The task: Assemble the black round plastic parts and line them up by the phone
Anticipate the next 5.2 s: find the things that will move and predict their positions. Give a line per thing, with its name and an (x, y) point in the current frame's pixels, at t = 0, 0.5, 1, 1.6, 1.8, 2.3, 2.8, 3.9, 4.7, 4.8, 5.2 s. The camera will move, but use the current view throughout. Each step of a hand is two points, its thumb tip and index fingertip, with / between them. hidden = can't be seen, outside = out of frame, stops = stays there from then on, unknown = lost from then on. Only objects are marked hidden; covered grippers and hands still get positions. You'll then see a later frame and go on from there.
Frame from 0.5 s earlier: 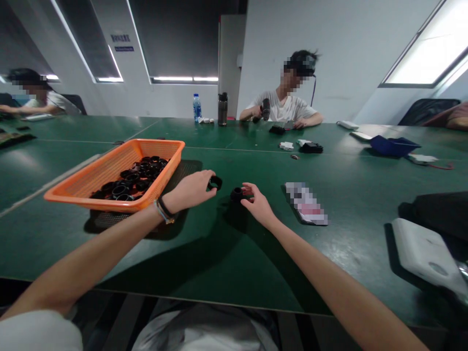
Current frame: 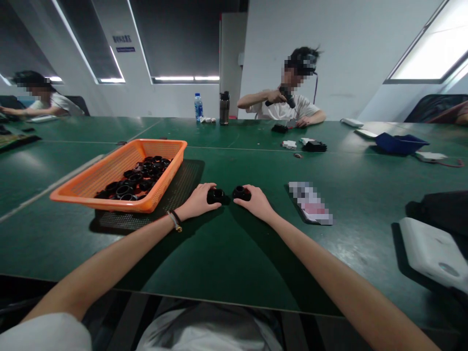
black round plastic ring part: (216, 196) (220, 192) (223, 193) stops
left hand: (218, 205)/(217, 187) (225, 200)/(224, 187) (226, 202)/(226, 186) (227, 204)/(228, 189) stops

